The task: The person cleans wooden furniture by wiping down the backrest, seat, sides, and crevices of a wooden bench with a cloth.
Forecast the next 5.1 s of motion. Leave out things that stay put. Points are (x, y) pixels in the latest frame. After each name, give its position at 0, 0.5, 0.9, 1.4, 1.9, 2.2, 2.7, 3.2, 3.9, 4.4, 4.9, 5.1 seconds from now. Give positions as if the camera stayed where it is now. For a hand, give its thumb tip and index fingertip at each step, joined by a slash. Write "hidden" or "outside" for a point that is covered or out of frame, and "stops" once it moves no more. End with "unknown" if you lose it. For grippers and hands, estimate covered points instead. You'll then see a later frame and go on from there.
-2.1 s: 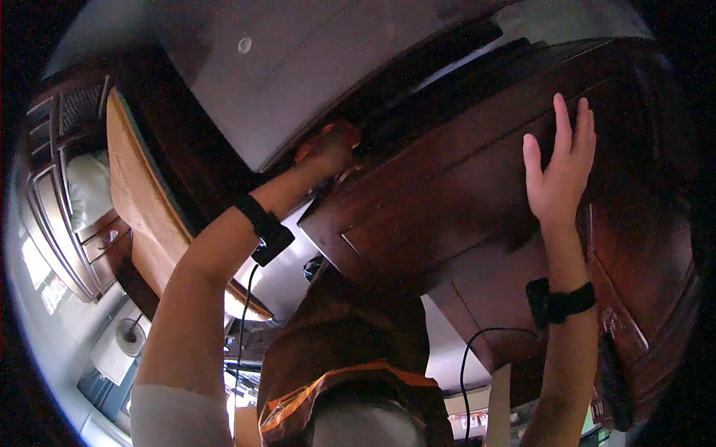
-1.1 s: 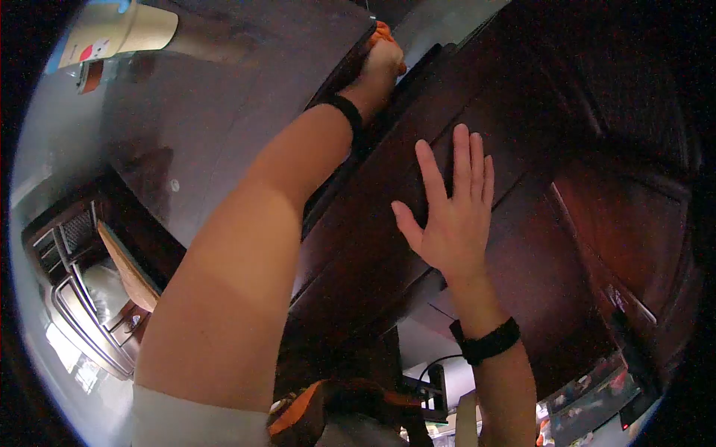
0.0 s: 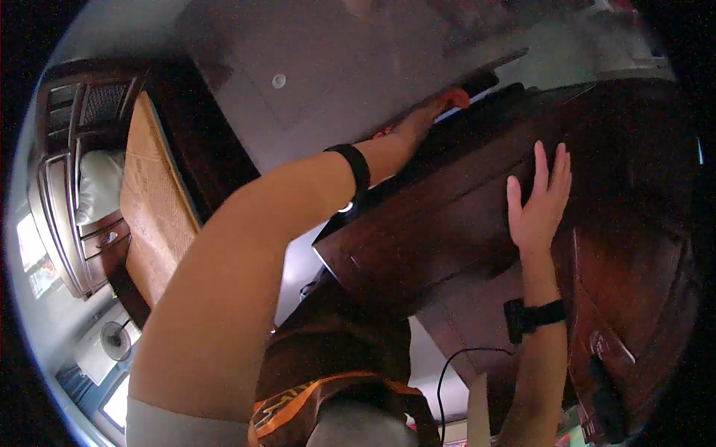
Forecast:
orange cleaning cloth: (447, 103) (483, 82) (482, 83) (349, 169) (327, 209) (347, 186) (341, 203) (344, 223) (397, 297) (347, 212) (362, 244) (388, 271)
left hand: (451, 105)/(461, 95) (444, 78)/(459, 69) (473, 98)/(480, 90) (354, 171)/(361, 166) (312, 206)/(308, 199) (319, 169)/(306, 158) (332, 207)/(333, 196) (359, 237)/(350, 223) (400, 303)/(391, 292) (356, 221)/(349, 211) (370, 255)/(367, 247) (391, 281)/(389, 274)

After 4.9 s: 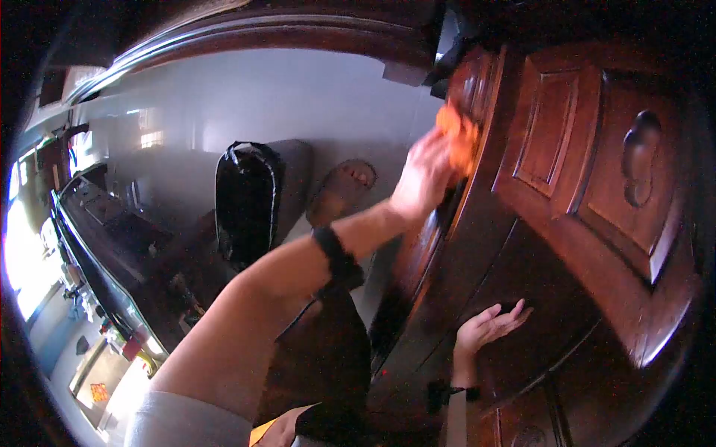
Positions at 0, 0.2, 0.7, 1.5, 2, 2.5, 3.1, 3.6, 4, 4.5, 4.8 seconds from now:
orange cleaning cloth: (460, 136) (434, 217) (480, 83) (429, 206) (425, 219) (467, 56) (458, 62) (437, 84) (440, 79) (439, 99) (407, 247)
left hand: (451, 165)/(465, 148) (423, 237)/(430, 223) (483, 114)/(478, 88) (411, 208)/(418, 197) (414, 224)/(416, 191) (458, 57)/(474, 52) (450, 56)/(451, 62) (454, 80)/(453, 76) (447, 88)/(457, 85) (460, 102)/(479, 102) (415, 245)/(428, 244)
right hand: (500, 303)/(523, 298) (499, 302)/(523, 297) (503, 299)/(527, 296) (512, 295)/(533, 289) (519, 298)/(540, 295) (517, 304)/(538, 298) (515, 304)/(538, 296) (513, 302)/(535, 294) (516, 307)/(538, 299) (541, 307)/(560, 299) (523, 309)/(544, 307)

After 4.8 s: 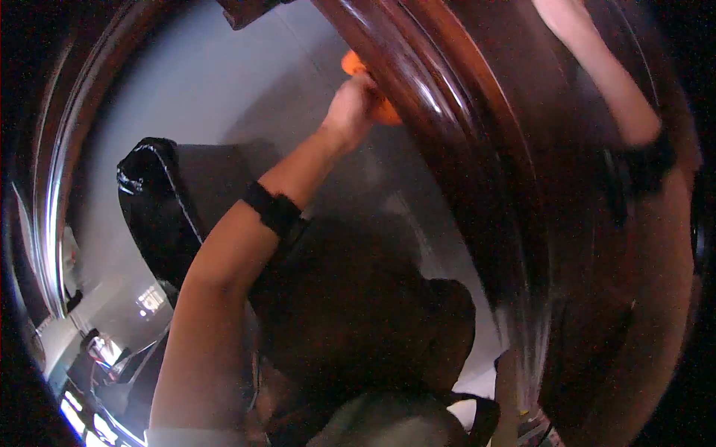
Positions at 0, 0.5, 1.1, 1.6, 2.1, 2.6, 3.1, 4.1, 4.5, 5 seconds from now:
orange cleaning cloth: (371, 89) (493, 187) (514, 377) (510, 275) (518, 390) (516, 417) (574, 407) (531, 421) (528, 422) (517, 423)
left hand: (370, 69)/(389, 65) (460, 155)/(484, 171) (543, 269)/(632, 254) (539, 247)/(608, 238) (532, 231)/(601, 227) (525, 242)/(591, 209) (511, 213)/(594, 211) (559, 294)/(610, 254) (505, 284)/(575, 256) (507, 291)/(572, 261)
right hand: outside (453, 232)/(467, 201) (501, 378)/(508, 371) (493, 300)/(511, 281) (512, 385)/(524, 384) (527, 408)/(529, 407) (563, 409)/(573, 409) (536, 411)/(537, 410) (529, 416)/(527, 417) (528, 419)/(528, 418)

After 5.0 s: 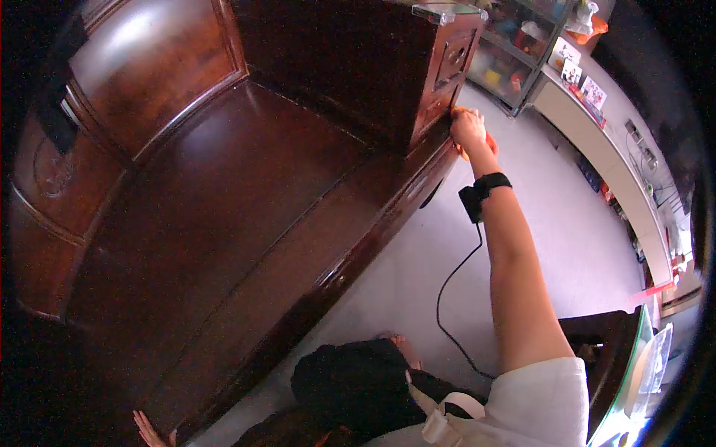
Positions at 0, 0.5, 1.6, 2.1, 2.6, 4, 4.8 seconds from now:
orange cleaning cloth: (470, 132) (429, 142) (449, 124) (407, 189) (455, 148) (429, 135) (414, 148)
left hand: (176, 428)/(142, 412) (172, 426)/(140, 410) (169, 428)/(138, 410) (170, 427)/(140, 411) (166, 424)/(135, 408) (162, 421)/(138, 407) (171, 426)/(139, 414)
right hand: (454, 118)/(456, 115) (417, 157)/(418, 152) (440, 129)/(445, 121) (416, 163)/(410, 151) (451, 114)/(456, 110) (429, 121)/(433, 119) (440, 91)/(445, 85)

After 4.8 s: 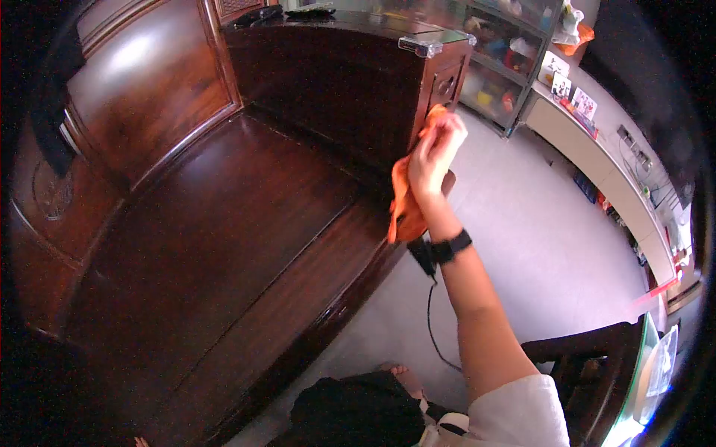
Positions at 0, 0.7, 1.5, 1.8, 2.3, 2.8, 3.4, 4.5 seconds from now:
orange cleaning cloth: (407, 184) (439, 184) (434, 185) (444, 199) (420, 152) (433, 139) (428, 163) (434, 163)
left hand: outside/(142, 439) outside/(142, 441) outside/(144, 445) outside/(144, 444) outside/(144, 444) outside/(144, 445) outside/(143, 443) (230, 408)/(196, 366)
right hand: (431, 125)/(436, 118) (434, 113)/(434, 113) (429, 123)/(429, 120) (434, 136)/(433, 130) (421, 125)/(437, 92) (462, 71)/(472, 55) (439, 134)/(445, 113) (432, 157)/(441, 153)

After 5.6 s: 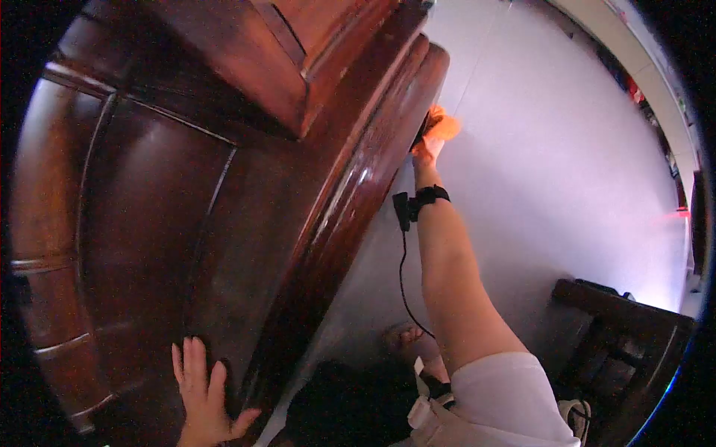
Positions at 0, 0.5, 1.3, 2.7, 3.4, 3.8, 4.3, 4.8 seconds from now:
orange cleaning cloth: (440, 126) (439, 143) (436, 140) (258, 383) (257, 402) outside outside outside
left hand: (250, 400)/(217, 351) (255, 410)/(221, 366) (266, 397)/(238, 352) outside outside outside outside outside
right hand: (423, 107)/(427, 100) (426, 125)/(416, 116) (433, 133)/(409, 141) (264, 387)/(247, 380) (260, 404)/(249, 397) outside outside outside

